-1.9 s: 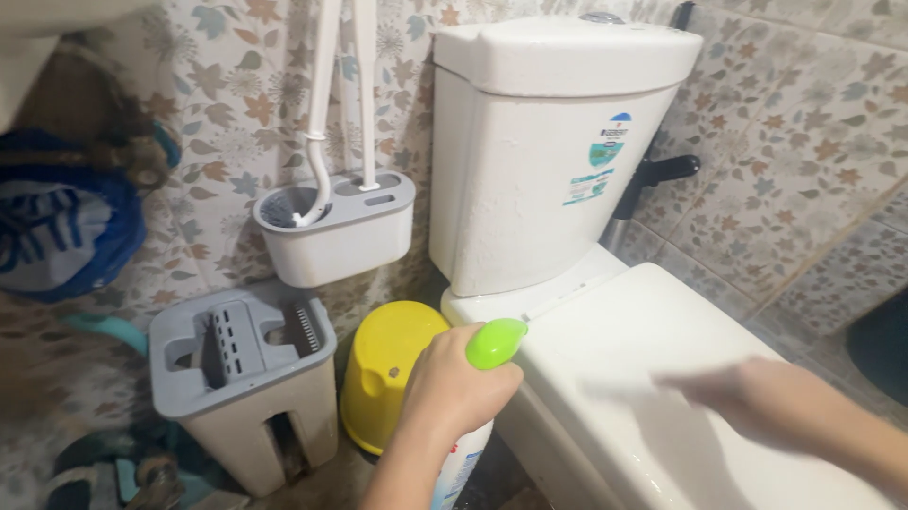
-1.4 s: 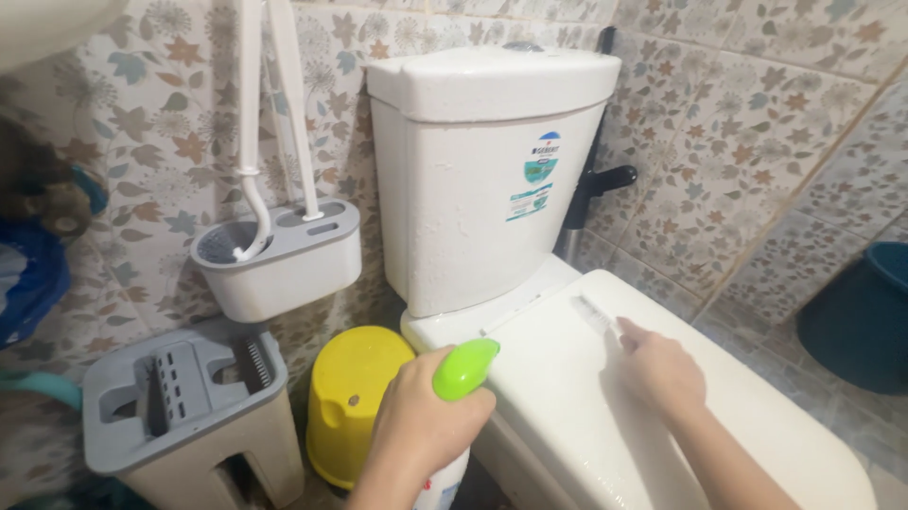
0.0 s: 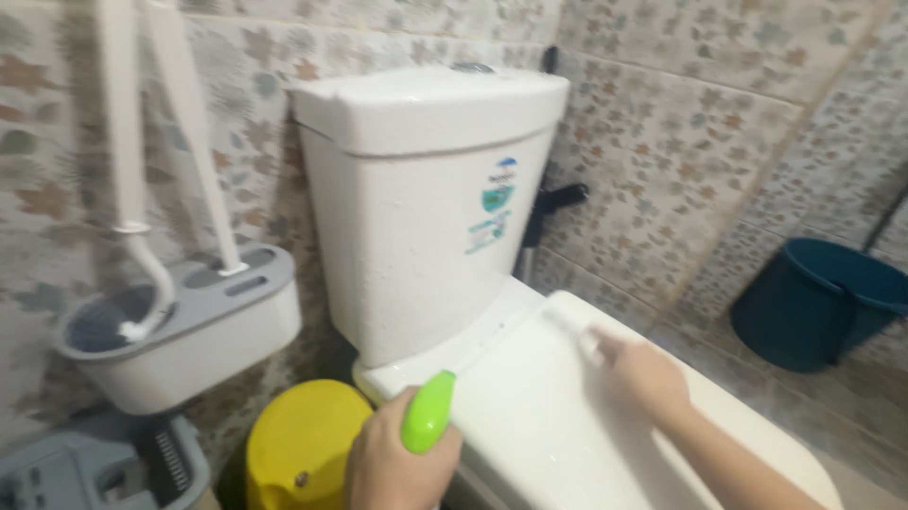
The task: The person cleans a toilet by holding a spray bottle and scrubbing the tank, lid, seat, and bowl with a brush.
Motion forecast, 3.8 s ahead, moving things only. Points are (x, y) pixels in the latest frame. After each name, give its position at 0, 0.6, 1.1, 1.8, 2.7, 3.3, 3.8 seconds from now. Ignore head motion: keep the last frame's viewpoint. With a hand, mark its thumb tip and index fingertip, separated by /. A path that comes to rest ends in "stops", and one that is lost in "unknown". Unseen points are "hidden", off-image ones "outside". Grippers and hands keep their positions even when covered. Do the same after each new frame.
spray bottle with green nozzle: (427, 421) (534, 481) (575, 508) outside outside outside (689, 481)
small white scrub brush: (579, 337) (714, 406) (706, 475) outside outside outside (732, 408)
left hand: (453, 424)/(441, 395) (564, 501)/(542, 456) outside/(586, 492) outside/(598, 507) outside outside (729, 446)/(700, 439)
right hand: (612, 359)/(597, 329) (742, 455)/(735, 423) outside/(756, 480) outside outside outside (780, 433)/(782, 438)

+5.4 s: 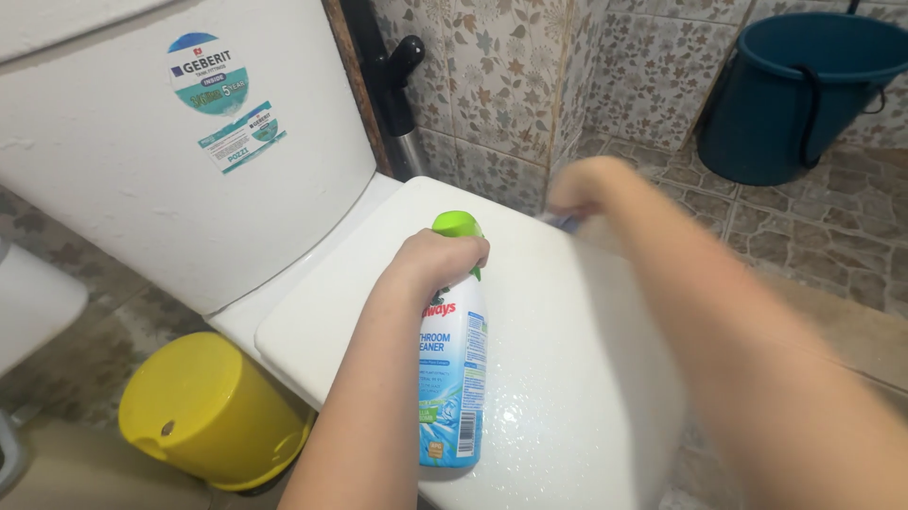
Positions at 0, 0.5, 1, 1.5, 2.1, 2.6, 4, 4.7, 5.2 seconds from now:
spray bottle with green nozzle: (451, 347) (416, 365) (311, 446) outside outside hidden outside outside outside
small white scrub brush: (559, 220) (711, 328) (730, 373) outside outside (476, 107) (405, 189) outside outside
white toilet lid: (504, 347) (504, 347) (504, 347) (377, 182) (86, 79) outside stops
left hand: (480, 262)/(459, 268) (449, 264)/(446, 278) (341, 369)/(348, 359) outside outside unknown
right hand: (569, 213)/(572, 212) (743, 379)/(726, 381) (727, 374)/(712, 379) outside outside (484, 137)/(469, 156) (404, 215)/(404, 196) (216, 86)/(235, 28) (202, 59)/outside

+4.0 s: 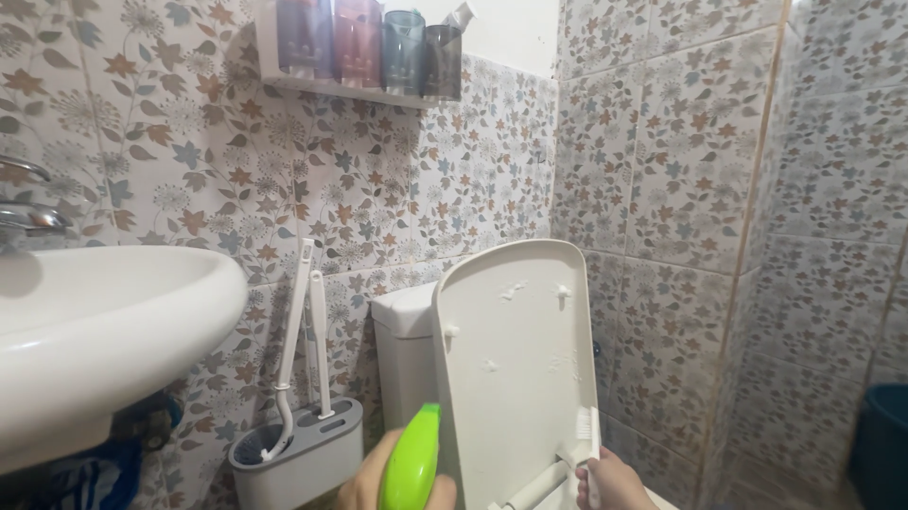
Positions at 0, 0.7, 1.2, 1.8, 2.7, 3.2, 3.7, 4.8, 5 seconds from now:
spray bottle with green nozzle: (411, 465) (423, 355) (446, 322) (451, 315) (430, 374) outside outside outside outside
small white scrub brush: (590, 442) (517, 306) (514, 303) (564, 367) (472, 440) (479, 386) outside (586, 472) (620, 456)
left hand: (441, 478)/(445, 458) (457, 295)/(454, 283) (469, 297)/(463, 285) (471, 298)/(459, 289) (470, 312)/(460, 304) (403, 507)/(403, 488) outside outside/(507, 491) outside/(506, 500)
right hand: (589, 464)/(585, 447) (519, 354)/(535, 329) (521, 342)/(534, 311) (544, 373)/(558, 350) (500, 506)/(495, 454) (540, 423)/(517, 403) outside/(529, 507) (605, 492)/(601, 496) (609, 471)/(608, 476)

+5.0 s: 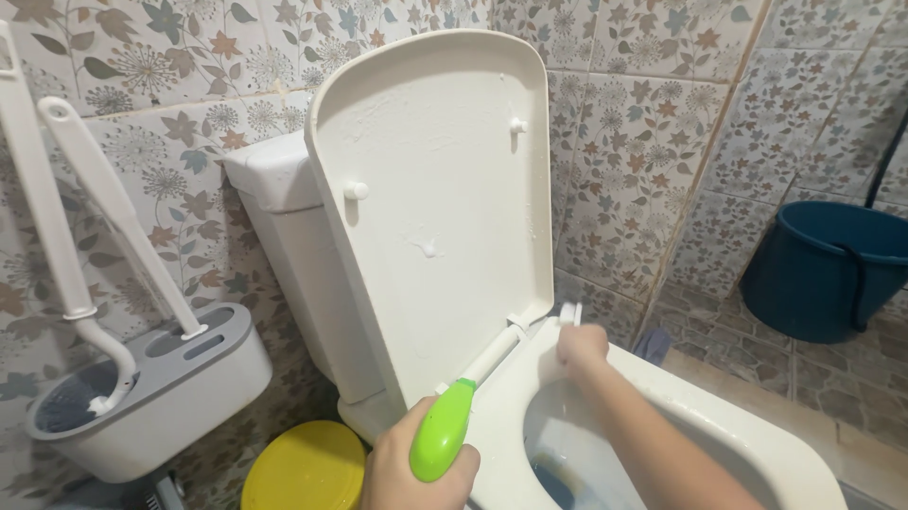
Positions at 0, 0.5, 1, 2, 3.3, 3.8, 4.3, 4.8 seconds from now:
spray bottle with green nozzle: (441, 436) (438, 438) (402, 459) outside outside outside outside outside
small white scrub brush: (570, 317) (538, 329) (510, 369) (497, 416) outside outside (838, 492) outside
left hand: (466, 446)/(451, 409) (464, 445)/(458, 394) (435, 448)/(416, 402) outside/(425, 497) outside outside outside/(605, 498) outside
right hand: (559, 334)/(557, 338) (537, 343)/(531, 346) (535, 391)/(525, 374) (566, 448)/(536, 422) outside outside outside outside

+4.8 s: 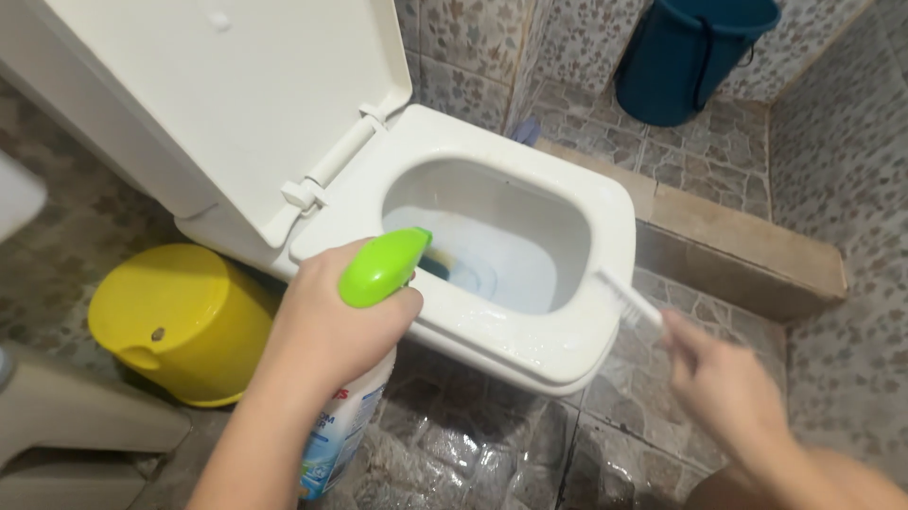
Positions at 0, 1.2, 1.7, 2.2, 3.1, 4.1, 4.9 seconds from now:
spray bottle with green nozzle: (355, 380) (255, 408) (210, 398) (114, 421) (138, 403) (161, 386) (194, 325)
small white scrub brush: (634, 300) (633, 335) (591, 330) (431, 310) (382, 291) (345, 228) (466, 157)
left hand: (408, 292)/(402, 274) (296, 300)/(294, 282) (237, 304)/(245, 284) (128, 300)/(141, 264) (145, 317)/(171, 286) (168, 303)/(189, 276) (213, 280)/(220, 273)
right hand: (668, 360)/(661, 335) (593, 362)/(594, 330) (584, 386)/(576, 349) (472, 293)/(451, 286) (424, 271)/(406, 264) (382, 256)/(375, 237) (467, 187)/(470, 172)

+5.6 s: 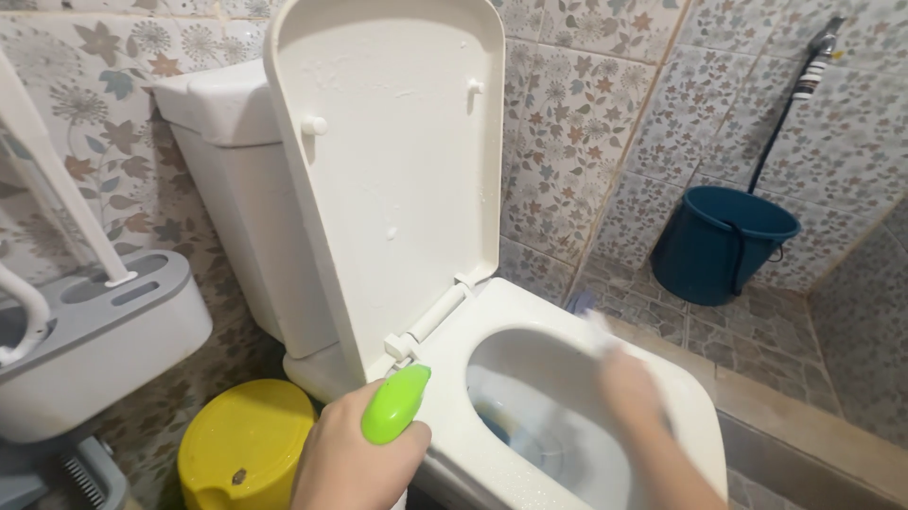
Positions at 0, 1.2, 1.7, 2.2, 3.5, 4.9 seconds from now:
spray bottle with green nozzle: (393, 418) (427, 425) (406, 408) (388, 412) (396, 491) (373, 461)
small white scrub brush: (600, 333) (520, 312) (523, 290) (570, 312) (674, 426) (715, 369)
left hand: (421, 418)/(408, 394) (457, 419)/(441, 397) (435, 404)/(420, 383) (419, 391)/(405, 374) (436, 408)/(417, 385) (414, 417)/(394, 399)
right hand: (615, 354)/(615, 359) (537, 330)/(537, 339) (530, 311)/(535, 312) (601, 342)/(595, 327) (726, 456)/(706, 451) (712, 378)/(693, 380)

